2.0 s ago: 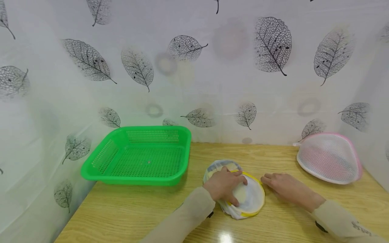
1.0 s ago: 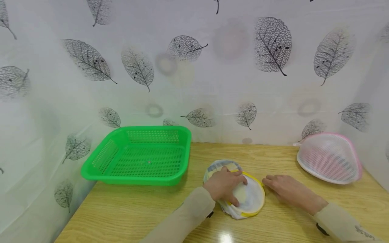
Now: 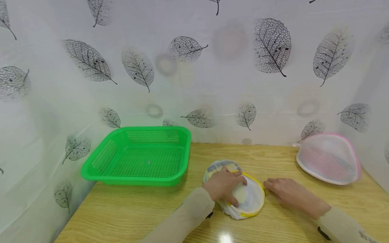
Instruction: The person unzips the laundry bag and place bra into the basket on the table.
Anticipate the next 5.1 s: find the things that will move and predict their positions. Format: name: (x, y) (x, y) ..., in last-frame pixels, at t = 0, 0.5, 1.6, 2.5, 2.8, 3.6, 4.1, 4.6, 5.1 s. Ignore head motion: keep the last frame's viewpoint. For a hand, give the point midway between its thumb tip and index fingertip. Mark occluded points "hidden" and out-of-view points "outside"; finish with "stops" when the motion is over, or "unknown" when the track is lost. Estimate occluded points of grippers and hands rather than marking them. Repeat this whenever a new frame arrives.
left hand: (242, 197) (243, 195) (244, 195) (244, 195) (244, 196) (247, 187) (240, 189) stops
right hand: (269, 192) (272, 194) (273, 197) (272, 198) (273, 199) (267, 177) (263, 173) (266, 176) (268, 178)

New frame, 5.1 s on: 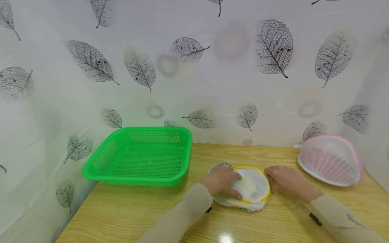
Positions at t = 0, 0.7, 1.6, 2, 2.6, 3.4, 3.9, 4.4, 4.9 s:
right hand: (269, 179) (271, 181) (275, 184) (275, 184) (278, 184) (278, 186) (279, 188) (276, 187) (272, 186)

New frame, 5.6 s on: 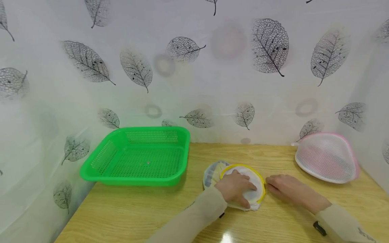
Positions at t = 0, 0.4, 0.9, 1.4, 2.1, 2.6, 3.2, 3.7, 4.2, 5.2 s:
right hand: (270, 188) (270, 189) (270, 191) (270, 191) (271, 193) (271, 195) (272, 197) (272, 197) stops

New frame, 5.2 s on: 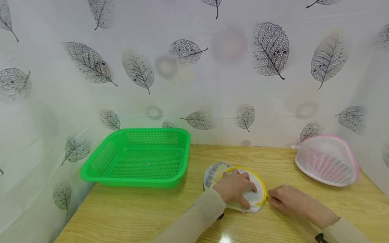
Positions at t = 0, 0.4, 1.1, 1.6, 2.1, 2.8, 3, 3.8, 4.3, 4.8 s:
right hand: (273, 202) (272, 201) (265, 192) (268, 192) (270, 196) (271, 199) (270, 200) (270, 202) (270, 203) (270, 206)

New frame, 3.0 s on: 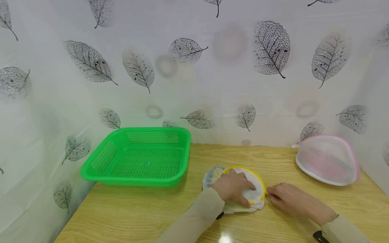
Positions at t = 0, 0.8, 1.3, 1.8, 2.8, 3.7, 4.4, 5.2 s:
left hand: (253, 199) (253, 200) (252, 200) (252, 200) (252, 199) (224, 174) (226, 177) (218, 176)
right hand: (271, 199) (271, 201) (270, 203) (270, 205) (270, 210) (262, 186) (245, 191) (280, 183)

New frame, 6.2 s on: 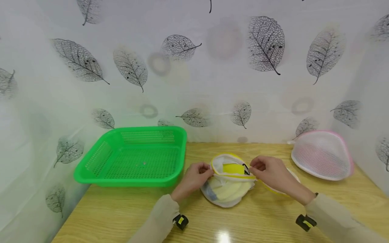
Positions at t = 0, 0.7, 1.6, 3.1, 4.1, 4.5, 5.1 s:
white mesh laundry bag with yellow zipper: (229, 182) (228, 185) (229, 186) (234, 182) (237, 179) stops
yellow bra with black straps: (232, 179) (232, 182) (233, 182) (247, 173) (252, 168) (257, 166) (265, 165)
right hand: (249, 170) (239, 181) (239, 177) (259, 170) (266, 165) (274, 163) (282, 159)

